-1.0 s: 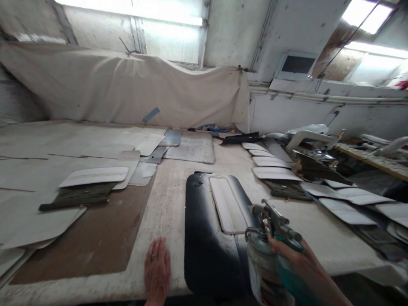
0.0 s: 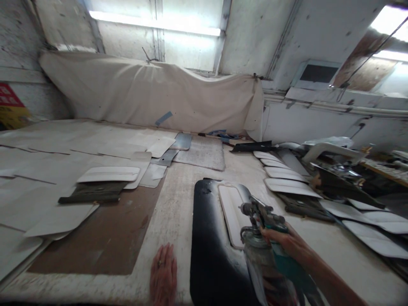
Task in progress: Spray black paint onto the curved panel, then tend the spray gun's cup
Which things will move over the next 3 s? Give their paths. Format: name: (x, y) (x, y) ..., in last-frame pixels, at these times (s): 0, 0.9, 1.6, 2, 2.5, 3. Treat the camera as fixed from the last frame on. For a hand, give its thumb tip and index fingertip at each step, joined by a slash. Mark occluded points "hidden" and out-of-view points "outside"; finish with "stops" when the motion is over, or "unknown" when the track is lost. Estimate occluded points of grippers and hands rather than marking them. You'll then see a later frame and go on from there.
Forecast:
metal spray gun with cup and teal grip: (265, 247) (266, 263) outside outside outside outside
right hand: (265, 228)/(273, 238) (262, 244)/(267, 250) outside/(283, 305) outside outside (314, 294)/outside

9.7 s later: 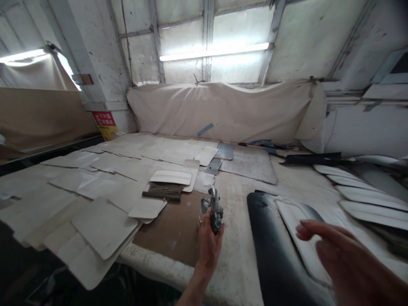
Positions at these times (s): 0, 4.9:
metal spray gun with cup and teal grip: (213, 213) (177, 215)
left hand: (220, 223)/(212, 209) (164, 215)/(168, 215)

